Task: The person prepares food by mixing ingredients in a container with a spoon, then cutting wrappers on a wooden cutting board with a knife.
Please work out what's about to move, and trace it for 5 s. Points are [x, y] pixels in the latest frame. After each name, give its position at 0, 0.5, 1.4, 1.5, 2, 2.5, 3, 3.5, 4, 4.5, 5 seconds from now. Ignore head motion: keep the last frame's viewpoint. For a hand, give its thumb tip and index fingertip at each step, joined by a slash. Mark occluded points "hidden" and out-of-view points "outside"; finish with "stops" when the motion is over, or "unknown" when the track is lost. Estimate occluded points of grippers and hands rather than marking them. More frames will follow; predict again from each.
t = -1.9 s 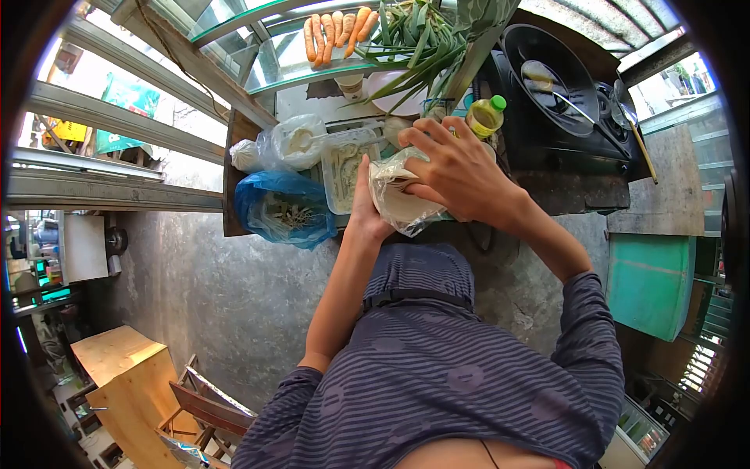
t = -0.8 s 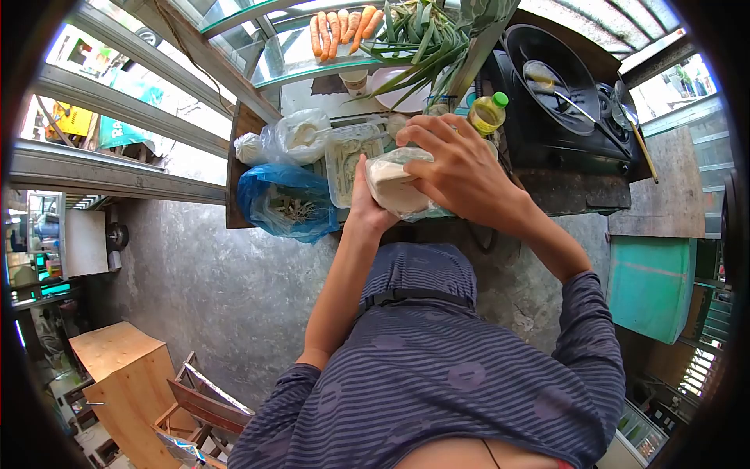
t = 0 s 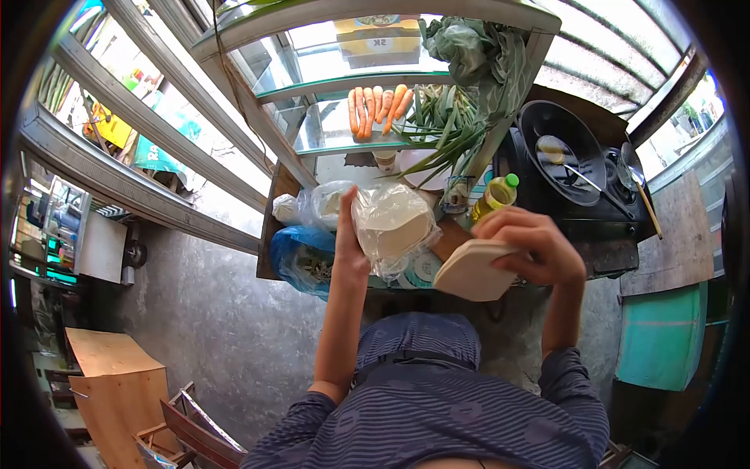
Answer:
clear plastic bag of wrappers: [393, 227] [378, 205] [375, 47] [373, 49] [370, 61] stops
stack of square dough wrappers: [473, 270] [415, 254] [405, 75] [408, 77] [478, 183] [487, 266] [491, 286] [501, 274] [496, 266] [470, 251] [466, 248]
wooden cutting board: [450, 238] [450, 238] [450, 238] [450, 238] [450, 238] [462, 248] [457, 262] [448, 263] stops
white paper cup: [498, 227] [498, 227] [498, 227] [498, 227] [498, 227] [498, 227] [498, 227] [499, 224] [478, 217] [370, 184] [353, 163]
left hand: [353, 188]/[386, 188] [338, 175]/[372, 170] [356, 27]/[358, 40] [357, 21]/[349, 26] [323, 64]/[311, 62] [444, 274]/[466, 234] [437, 275]/[457, 232] [489, 226]/[478, 224] [468, 223]/[464, 222] [356, 190]/[359, 199] [344, 166]/[347, 175]
right hand: [491, 270]/[490, 254] [428, 251]/[426, 246] [424, 53]/[407, 44] [424, 61]/[409, 52] [490, 183]/[488, 175] [494, 267]/[496, 266] [498, 288]/[498, 287] [510, 279]/[510, 279] [503, 269]/[503, 268] [479, 253]/[480, 251] [474, 250]/[476, 248]

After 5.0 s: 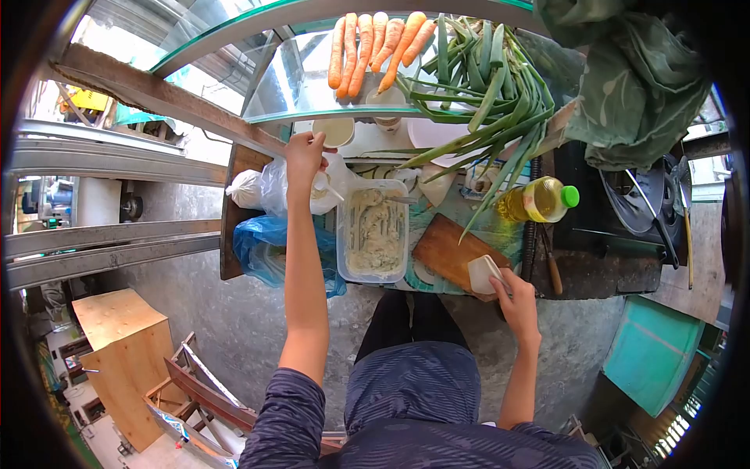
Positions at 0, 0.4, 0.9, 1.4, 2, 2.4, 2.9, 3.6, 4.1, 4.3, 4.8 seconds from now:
stack of square dough wrappers: [484, 274] [482, 270] [492, 257] [477, 255] [477, 255] [478, 246] [470, 245] [471, 247] [472, 260] stops
wooden cutting board: [457, 254] [457, 254] [457, 254] [457, 254] [469, 253] [470, 244] stops
white paper cup: [334, 130] [342, 122] [345, 117] stops
left hand: [322, 133]/[328, 143] [330, 107]/[332, 113] [331, 110]/[326, 115] [422, 248]/[420, 242] [455, 264]/[427, 239] [458, 262]/[433, 239] [453, 246]/[439, 233] [452, 244]/[442, 228] [413, 238]/[458, 229] [425, 234]/[463, 223] [447, 235]/[471, 225]
right hand: [494, 280]/[497, 274] [492, 275]/[495, 270] [502, 271]/[502, 257] [474, 292]/[480, 278] [508, 265]/[526, 251] [484, 262]/[501, 245] [472, 253]/[486, 243] [471, 248]/[474, 242] [482, 256]/[481, 247] [484, 258]/[483, 251] [473, 263]/[487, 247]

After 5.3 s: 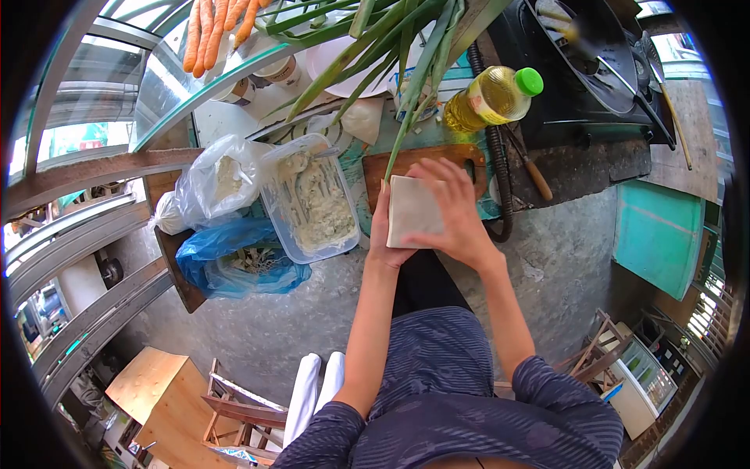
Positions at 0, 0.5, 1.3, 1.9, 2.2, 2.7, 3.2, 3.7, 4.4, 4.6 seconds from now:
stack of square dough wrappers: [416, 212] [407, 216] [415, 175] [414, 184] [413, 179] [414, 178] [412, 177] [413, 178] [426, 172] [429, 176]
left hand: [379, 183]/[413, 168] [375, 182]/[411, 175] [406, 178]/[404, 169] [400, 169]/[398, 170] [393, 174]/[383, 162] [394, 176]/[386, 163] [405, 182]/[392, 165] [410, 191]/[401, 170] [405, 182]/[386, 165] [405, 173]/[383, 156]
right hand: [408, 236]/[417, 169] [396, 235]/[405, 169] [429, 175]/[428, 163] [430, 167]/[429, 162] [431, 168]/[433, 162] [434, 172]/[439, 158] [430, 186]/[442, 162] [430, 187]/[435, 169] [433, 179]/[436, 173] [437, 186]/[437, 179]

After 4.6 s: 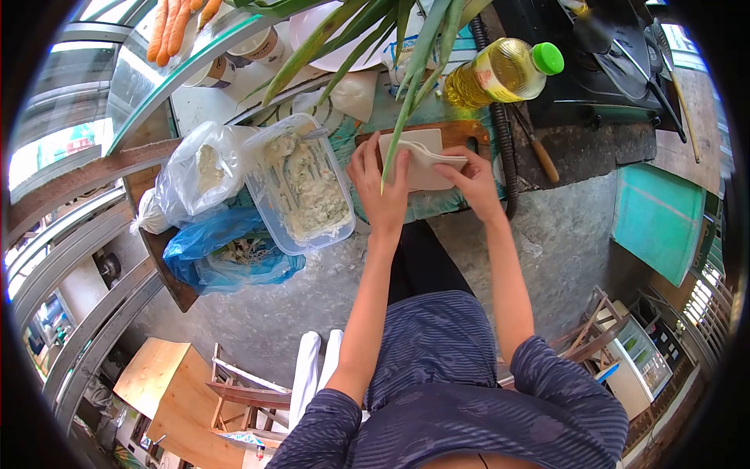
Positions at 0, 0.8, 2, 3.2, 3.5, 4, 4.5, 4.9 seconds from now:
stack of square dough wrappers: [431, 159] [496, 178] [496, 189] [441, 171] [447, 157] stops
stack of square dough wrappers: [416, 168] [423, 159] [385, 158] [366, 159] stops
wooden-handled knife: [531, 140] [531, 140] [531, 140] [531, 140] [531, 140] [533, 139] [525, 191] [483, 176]
left hand: [403, 154]/[378, 135] [420, 174]/[407, 134] [370, 151]/[366, 141] [415, 164]/[405, 145] [444, 190]/[430, 127] [440, 190]/[438, 124] [450, 187]/[449, 125] [458, 187]/[450, 123]
right hand: [439, 168]/[438, 159] [509, 185]/[511, 178] [503, 192]/[505, 186] [446, 156]/[445, 150] [450, 144]/[451, 139] [539, 152]/[546, 133] [529, 211]/[531, 199] [489, 199]/[491, 187]

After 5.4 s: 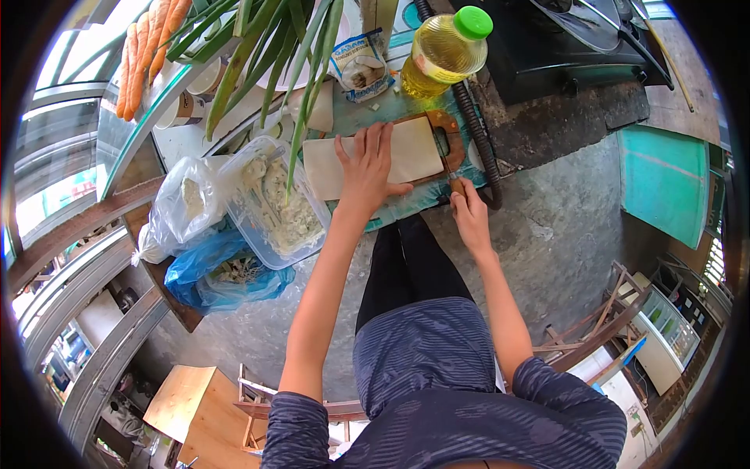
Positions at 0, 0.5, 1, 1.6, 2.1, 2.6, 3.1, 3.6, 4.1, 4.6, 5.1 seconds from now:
wooden-handled knife: [445, 165] [426, 169] [416, 170] stops
left hand: [407, 190]/[388, 124] [410, 184]/[381, 127] [392, 184]/[387, 149] [395, 181]/[387, 147] [395, 182]/[387, 147] [402, 174]/[391, 138] stops
right hand: [455, 192]/[454, 181] [439, 204]/[436, 200] [426, 201]/[425, 204] [423, 201]/[422, 202] [423, 201]/[423, 202] [422, 201]/[422, 201] [422, 200]/[428, 201] [419, 205]/[426, 205] [414, 204]/[421, 203] stops

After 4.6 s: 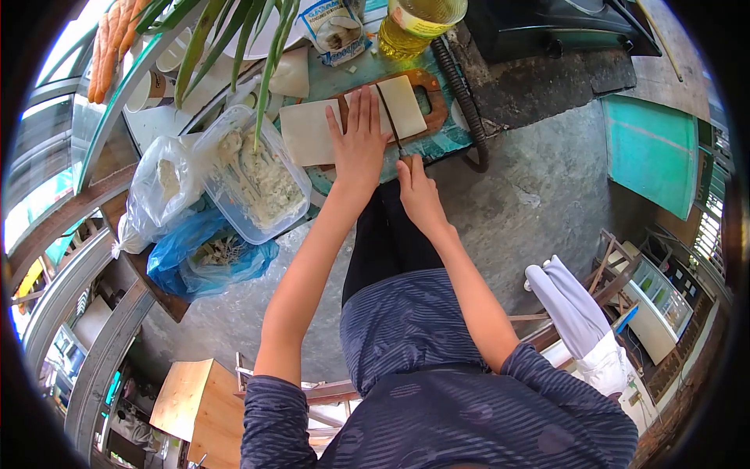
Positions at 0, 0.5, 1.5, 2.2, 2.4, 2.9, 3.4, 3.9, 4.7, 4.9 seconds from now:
wooden-handled knife: [395, 135] [396, 134] [456, 123] [416, 84] [419, 83] [440, 94] [455, 92] [465, 96] stops
right hand: [400, 164]/[407, 163] [400, 163]/[406, 162] [467, 139]/[465, 153] [411, 119]/[426, 120] [410, 120]/[426, 123] [415, 116]/[422, 123] [420, 115]/[429, 124] [422, 116]/[434, 129] stops

